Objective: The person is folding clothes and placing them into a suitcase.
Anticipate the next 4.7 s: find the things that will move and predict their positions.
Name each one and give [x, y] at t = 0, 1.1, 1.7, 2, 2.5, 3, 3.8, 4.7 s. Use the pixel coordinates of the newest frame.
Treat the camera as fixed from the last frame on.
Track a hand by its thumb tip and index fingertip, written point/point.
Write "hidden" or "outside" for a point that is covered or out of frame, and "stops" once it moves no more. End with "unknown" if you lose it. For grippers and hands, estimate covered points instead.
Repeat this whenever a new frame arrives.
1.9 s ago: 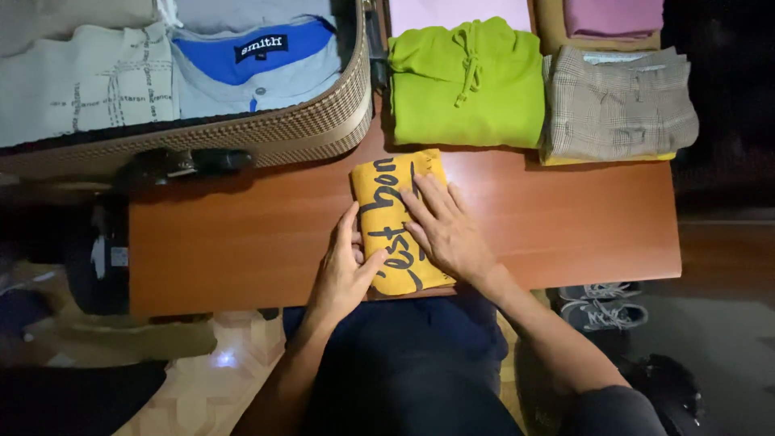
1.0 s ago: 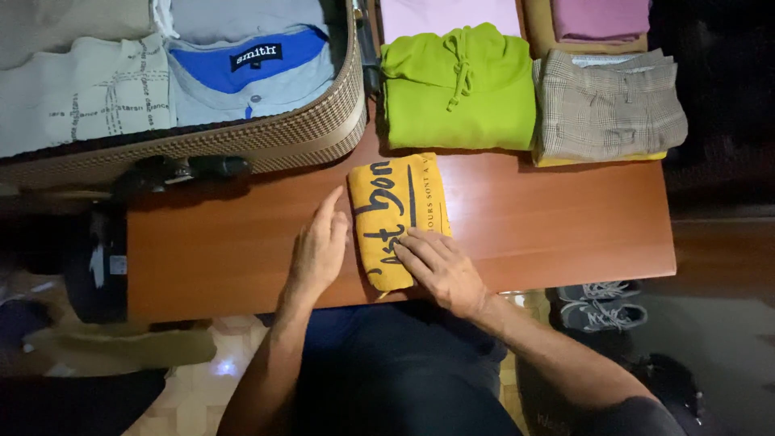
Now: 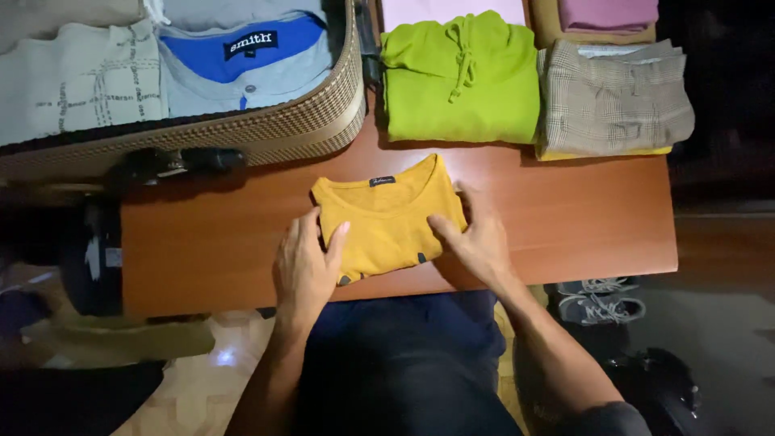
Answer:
yellow printed T-shirt: [387, 224] [378, 226] [383, 231] [386, 227] [382, 218] [391, 237] outside outside
left hand: [347, 228]/[321, 206] [351, 237]/[310, 200] [347, 233]/[328, 225] [340, 224]/[315, 202] [335, 213]/[295, 189] [356, 241]/[335, 231] outside outside
right hand: [446, 213]/[463, 181] [417, 216]/[438, 167] [419, 206]/[444, 190] [432, 199]/[457, 165] [435, 180]/[463, 142] [443, 214]/[454, 173] outside outside

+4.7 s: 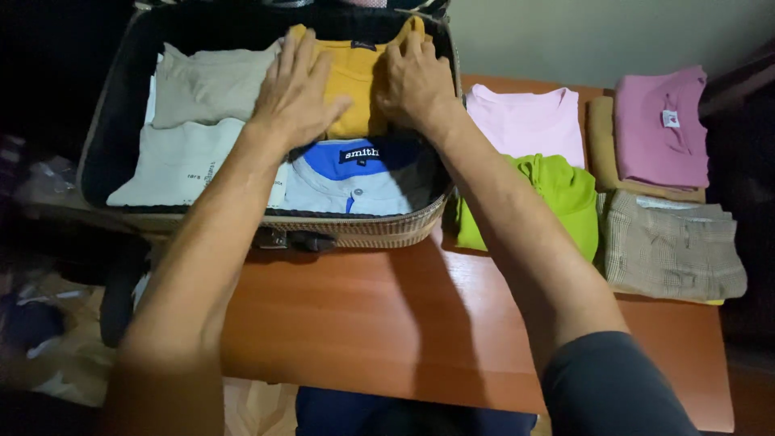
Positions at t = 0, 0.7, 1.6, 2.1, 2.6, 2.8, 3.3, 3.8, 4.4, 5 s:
yellow printed T-shirt: [354, 87] [358, 87] [352, 89] [356, 92] [354, 97] [356, 96] [359, 91] [375, 111] stops
left hand: [343, 96]/[319, 43] [349, 99]/[325, 48] [334, 97]/[306, 50] [330, 90]/[304, 54] [340, 98]/[328, 55] [340, 99]/[333, 63] [340, 105]/[319, 50] [297, 156]/[274, 128] [328, 252]/[281, 212] [341, 300]/[302, 265]
right hand: [384, 85]/[396, 43] [376, 114]/[386, 58] [397, 123]/[395, 99] [392, 96]/[404, 57] [387, 88]/[383, 66] [378, 103]/[369, 63] [393, 110]/[389, 73] [433, 158]/[441, 129] [472, 258]/[486, 226] [521, 269]/[538, 242]

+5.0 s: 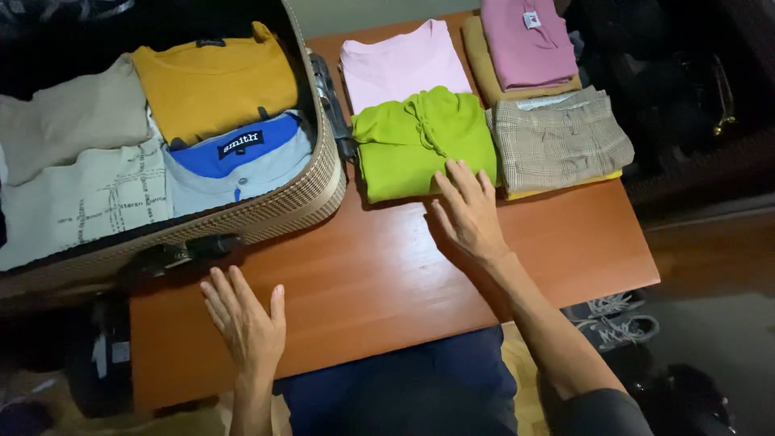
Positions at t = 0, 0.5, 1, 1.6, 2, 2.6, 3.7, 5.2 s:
lime green hoodie: [425, 145] [421, 144] [420, 167] [382, 265] [357, 269] [342, 278] [411, 268] [363, 286]
left hand: [279, 289]/[230, 268] [283, 282]/[243, 262] [283, 282]/[244, 262] [275, 278]/[273, 259] [300, 296]/[275, 263] [254, 300]/[280, 275] [380, 306]/[358, 252] [260, 332]/[235, 276]
right hand: [437, 204]/[441, 173] [437, 202]/[421, 146] [439, 200]/[416, 172] [426, 294]/[391, 279] [389, 316]/[364, 276] [383, 242]/[393, 196] [434, 263]/[427, 210] [399, 270]/[400, 230]

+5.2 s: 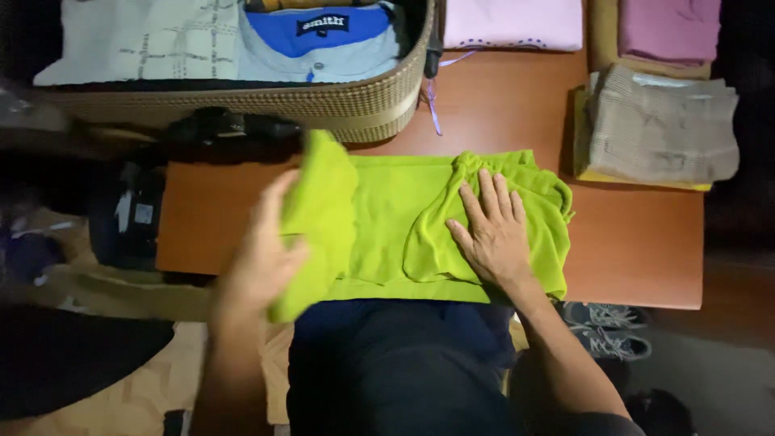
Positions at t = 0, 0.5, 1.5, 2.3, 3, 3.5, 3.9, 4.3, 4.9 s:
lime green hoodie: [418, 226] [390, 226] [390, 226] [347, 209] [346, 206] [405, 209] [420, 211] [423, 208] [415, 212]
left hand: [305, 239]/[296, 174] [318, 239]/[270, 195] [246, 209]/[207, 175] [258, 202]/[231, 167] [260, 199]/[231, 166] [311, 205]/[293, 176] [465, 231]/[464, 180] [486, 237]/[487, 187] [501, 256]/[510, 202]
right hand: [449, 225]/[464, 185] [450, 227]/[464, 189] [487, 233]/[503, 194] [384, 223]/[404, 176] [554, 176]/[541, 157] [712, 205]/[709, 181] [748, 212]/[743, 191] [742, 210]/[738, 190] [728, 220]/[743, 211]

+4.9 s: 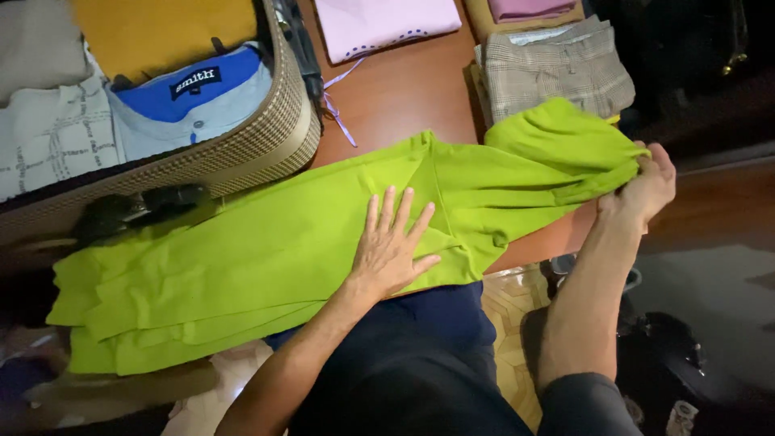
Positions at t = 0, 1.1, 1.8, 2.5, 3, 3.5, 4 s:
lime green hoodie: [351, 236] [340, 247] [329, 248] [330, 246] [323, 250] stops
left hand: [438, 259]/[430, 204] [410, 254]/[390, 202] [317, 248]/[269, 213] [301, 251]/[255, 218] [228, 253]/[173, 229] [192, 255]/[142, 231] [168, 246]/[113, 232]
right hand: [646, 157]/[656, 144] [462, 212]/[479, 177] [389, 229]/[395, 186] [346, 238]/[353, 190] [342, 243]/[349, 193] [342, 241]/[348, 190] [334, 240]/[339, 189]

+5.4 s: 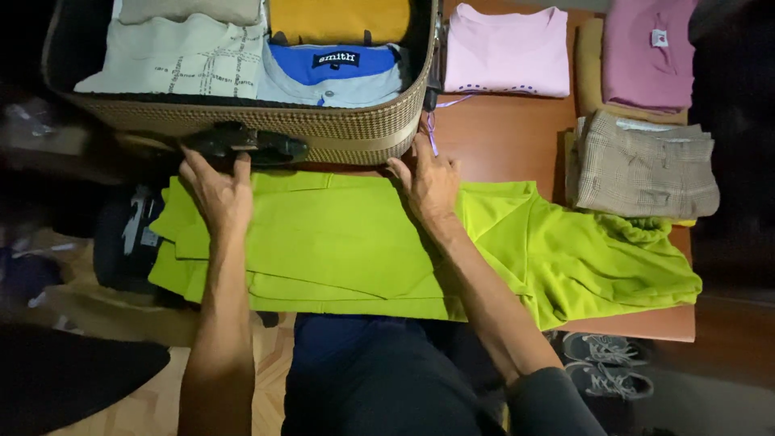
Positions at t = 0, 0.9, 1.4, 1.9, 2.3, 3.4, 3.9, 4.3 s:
lime green hoodie: [400, 246] [415, 250] [419, 249] [412, 246] [399, 242] [370, 245] [360, 245] [370, 243]
open woven tan suitcase: [252, 51] [270, 65] stops
left hand: [245, 155]/[180, 141] [319, 226]/[283, 188] [268, 220]/[232, 193] [264, 219]/[223, 196] [263, 221]/[224, 198] [410, 263]/[389, 246] [425, 264]/[413, 222] [385, 258]/[359, 211]
right hand: [390, 161]/[415, 138] [446, 231]/[472, 191] [521, 246]/[548, 214] [649, 259]/[692, 266] [567, 222]/[574, 215] [538, 211]/[547, 194] [455, 242]/[465, 205] [444, 249]/[456, 208]

